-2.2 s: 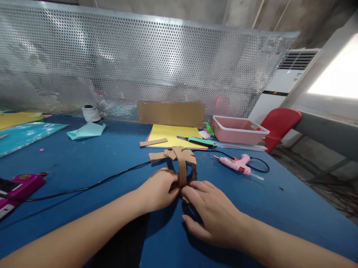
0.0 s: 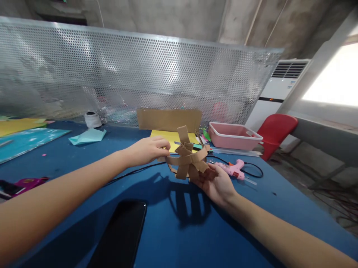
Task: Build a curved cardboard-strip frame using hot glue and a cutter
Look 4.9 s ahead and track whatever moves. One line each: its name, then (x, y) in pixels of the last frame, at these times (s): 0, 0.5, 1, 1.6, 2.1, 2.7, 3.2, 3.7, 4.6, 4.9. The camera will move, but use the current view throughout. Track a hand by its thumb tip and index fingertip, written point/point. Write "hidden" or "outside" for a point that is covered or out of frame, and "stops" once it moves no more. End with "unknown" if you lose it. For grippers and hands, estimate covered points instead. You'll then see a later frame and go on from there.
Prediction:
curved cardboard-strip frame: (190, 160) (193, 150) (187, 153) (177, 162) (182, 161) (176, 166) (174, 165) (181, 153) (184, 156) (186, 154)
left hand: (163, 153)/(167, 158) (166, 147)/(168, 153) (184, 173)/(186, 176) (185, 183)/(190, 180) unknown
right hand: (205, 165)/(199, 165) (207, 164)/(200, 166) (192, 179)/(187, 178) (191, 182)/(191, 183) (188, 183)/(187, 185) (189, 182)/(189, 185) (187, 183)/(188, 185) (195, 183)/(193, 174) (198, 184)/(194, 172) (197, 181)/(197, 165)

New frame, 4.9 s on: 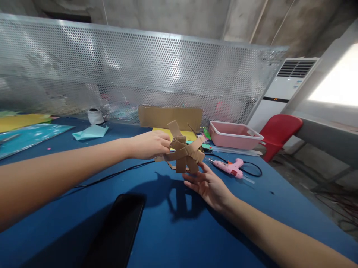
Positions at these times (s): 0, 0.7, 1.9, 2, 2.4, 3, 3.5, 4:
curved cardboard-strip frame: (185, 151) (185, 159) (178, 166) (178, 166) (183, 166) (186, 177) (188, 176) (187, 182)
left hand: (168, 154)/(167, 159) (169, 150)/(164, 152) (179, 188)/(179, 190) (180, 187)/(181, 188) (191, 184)/(194, 184) (195, 146)/(212, 170) (182, 154)/(186, 147) (190, 161)/(188, 165)
right hand: (194, 177)/(195, 162) (194, 179)/(189, 171) (190, 191)/(182, 191) (192, 189)/(182, 187) (200, 187)/(193, 186) (215, 169)/(211, 167) (208, 159)/(210, 164) (208, 177)/(200, 177)

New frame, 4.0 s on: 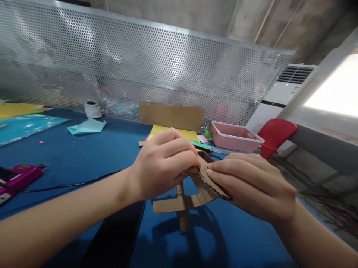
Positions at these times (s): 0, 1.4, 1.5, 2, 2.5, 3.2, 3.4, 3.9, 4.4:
curved cardboard-strip frame: (196, 186) (188, 165) (191, 162) (192, 157) (193, 140) (184, 161) (185, 167) stops
left hand: (198, 163)/(197, 168) (189, 150)/(189, 158) (188, 150)/(190, 159) (181, 153)/(183, 151) (195, 158)/(190, 161) (177, 180)/(177, 181) (179, 185)/(180, 188) (179, 191)/(178, 194) (180, 189)/(180, 191)
right hand: (218, 181)/(210, 182) (199, 169)/(202, 158) (198, 169)/(198, 172) (208, 162)/(207, 173) (201, 168)/(197, 178) (187, 194)/(181, 193) (184, 207)/(180, 198) (184, 207)/(179, 206) (188, 203)/(182, 200)

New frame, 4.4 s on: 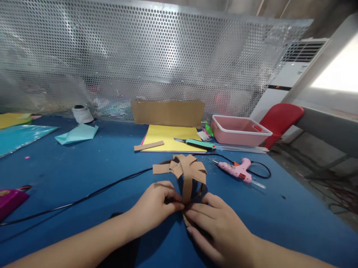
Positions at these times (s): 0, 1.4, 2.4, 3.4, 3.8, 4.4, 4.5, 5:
curved cardboard-strip frame: (187, 178) (185, 174) (185, 172) (180, 153) (184, 146) (183, 161) (179, 158) (180, 150)
left hand: (182, 206)/(182, 206) (179, 198)/(183, 204) (181, 196)/(184, 200) (198, 169)/(190, 175) (214, 181)/(208, 171) (190, 163)/(192, 156) (181, 160)/(182, 155) (169, 152)/(172, 141)
right hand: (191, 226)/(184, 222) (187, 211)/(185, 207) (188, 209)/(185, 207) (210, 177)/(193, 177) (205, 175)/(206, 176) (207, 153)/(207, 136) (220, 146)/(213, 142) (239, 171)/(228, 168)

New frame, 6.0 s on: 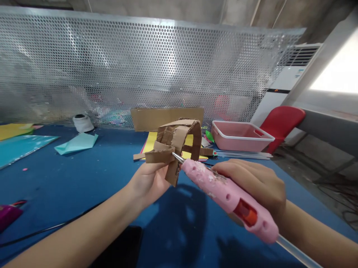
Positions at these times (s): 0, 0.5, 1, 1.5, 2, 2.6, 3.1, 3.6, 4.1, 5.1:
curved cardboard-strip frame: (178, 144) (176, 145) (176, 149) (175, 150) (175, 150) (171, 146) (171, 147) (172, 147) (176, 147) (191, 154)
pink hot glue gun: (229, 197) (230, 187) (225, 189) (226, 183) (227, 185) (223, 176) (251, 186) (257, 184) stops
left hand: (177, 157)/(179, 140) (171, 151)/(172, 140) (174, 151)/(178, 139) (175, 152)/(178, 140) (174, 153)/(177, 142) (171, 151)/(166, 150) (179, 159)/(181, 152) (186, 172)/(188, 169) (186, 184)/(191, 179) (191, 188)/(194, 189)
right hand: (218, 187)/(212, 177) (220, 180)/(218, 173) (221, 181)/(223, 185) (222, 177)/(230, 185) (225, 176)/(239, 192) (227, 171)/(230, 174) (265, 174)/(246, 176) (195, 182)/(203, 194) (199, 181)/(206, 191) (205, 190)/(201, 194)

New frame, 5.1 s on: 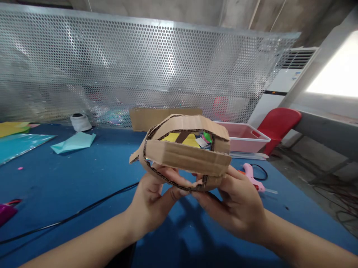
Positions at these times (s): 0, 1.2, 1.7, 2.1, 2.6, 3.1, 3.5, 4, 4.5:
curved cardboard-strip frame: (186, 153) (168, 146) (168, 144) (174, 147) (180, 147) (177, 156) (178, 154) (179, 154) (178, 162)
left hand: (186, 188)/(188, 188) (188, 180)/(183, 178) (183, 166)/(181, 160) (183, 173)/(181, 165) (190, 182)/(186, 174) (192, 179)/(190, 169) (187, 176)/(185, 164) (185, 182)/(185, 183) (183, 180)/(182, 182)
right hand: (199, 189)/(194, 193) (187, 181)/(187, 185) (202, 174)/(197, 171) (208, 181)/(196, 181) (193, 186)/(195, 189) (189, 174)/(191, 178) (188, 174)/(190, 178) (189, 171)/(189, 171) (188, 206)/(190, 190)

